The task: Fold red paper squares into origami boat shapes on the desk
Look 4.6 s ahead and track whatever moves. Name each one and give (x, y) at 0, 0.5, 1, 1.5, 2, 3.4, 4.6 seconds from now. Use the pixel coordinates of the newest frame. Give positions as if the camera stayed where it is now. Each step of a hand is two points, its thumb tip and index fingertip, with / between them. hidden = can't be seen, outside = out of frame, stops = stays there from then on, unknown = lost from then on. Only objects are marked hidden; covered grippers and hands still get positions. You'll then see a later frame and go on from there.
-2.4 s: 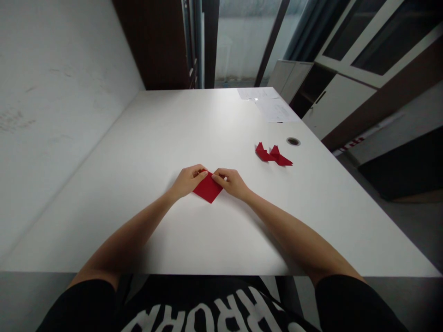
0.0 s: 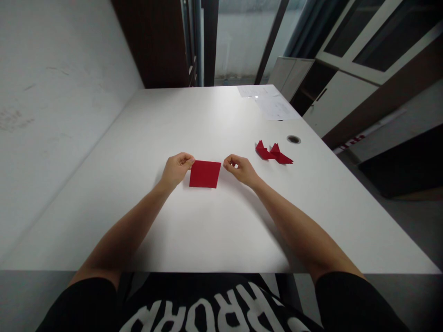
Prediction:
red folded paper square: (205, 174) (211, 187) (216, 180) (224, 170) (216, 170) (198, 180) (206, 169)
left hand: (195, 160)/(194, 163) (205, 168)/(206, 171) (207, 171)/(208, 174) (205, 170)/(204, 175) (204, 166)/(204, 170) (193, 155)/(192, 158) (200, 185)/(199, 186)
right hand: (225, 164)/(226, 167) (213, 172)/(213, 176) (218, 165)/(220, 171) (231, 154)/(231, 161) (226, 159)/(226, 165) (214, 187)/(210, 189) (209, 180)/(210, 182)

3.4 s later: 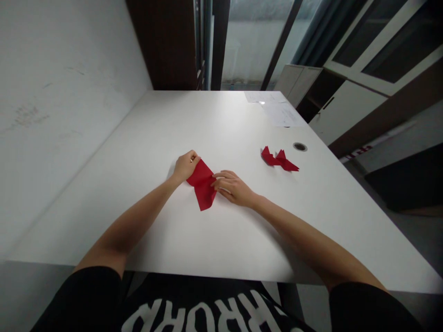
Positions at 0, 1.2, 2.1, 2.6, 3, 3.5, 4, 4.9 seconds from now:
red folded paper square: (203, 183) (210, 172) (210, 172) (211, 172) (210, 172) (212, 171) stops
left hand: (199, 157)/(198, 161) (204, 188)/(203, 189) (200, 183)/(194, 189) (199, 181)/(194, 190) (198, 181)/(192, 190) (198, 181)/(191, 189) (208, 198)/(211, 184) (208, 201)/(211, 184)
right hand: (218, 190)/(214, 192) (213, 183)/(214, 185) (213, 179)/(215, 180) (212, 178)/(216, 180) (213, 178)/(216, 180) (215, 178)/(217, 178) (215, 177)/(217, 178) (222, 178)/(224, 180)

